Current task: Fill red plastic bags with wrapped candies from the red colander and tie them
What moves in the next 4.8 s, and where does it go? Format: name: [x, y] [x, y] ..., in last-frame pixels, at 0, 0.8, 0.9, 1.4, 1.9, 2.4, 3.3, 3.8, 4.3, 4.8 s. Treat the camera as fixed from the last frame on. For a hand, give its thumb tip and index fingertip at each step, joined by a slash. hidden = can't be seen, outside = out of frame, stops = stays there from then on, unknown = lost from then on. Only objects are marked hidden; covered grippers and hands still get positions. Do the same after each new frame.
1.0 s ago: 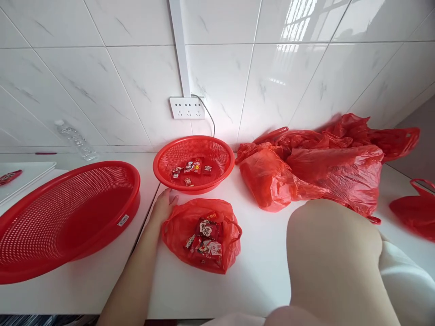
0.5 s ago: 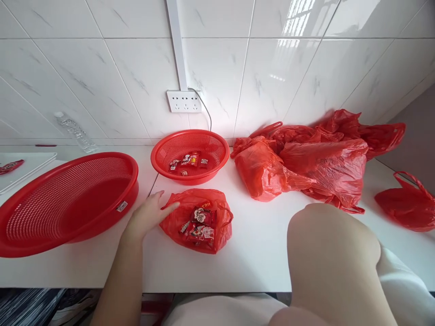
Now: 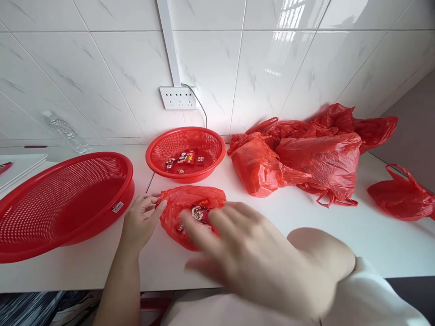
red plastic bag of candies: [191, 215] [209, 192] [209, 193] [204, 183] [204, 181] [205, 191] [213, 201] [284, 228] [378, 198] [373, 194]
left hand: [166, 203]/[164, 203] [211, 174]/[211, 177] [211, 168]/[205, 183] [199, 154]/[210, 161] [193, 163]/[202, 161] [195, 173]/[189, 177] [174, 187]/[182, 199] [186, 191]/[187, 198] [189, 196]/[187, 201] [185, 197]/[183, 203]
right hand: [193, 250]/[191, 214] [205, 162]/[191, 159] [206, 161]/[189, 158] [223, 174]/[219, 180] [213, 157]/[203, 142] [232, 161]/[225, 158] [225, 189]/[220, 176] [274, 210]/[274, 214] [360, 169]/[356, 170] [256, 160]/[254, 160]

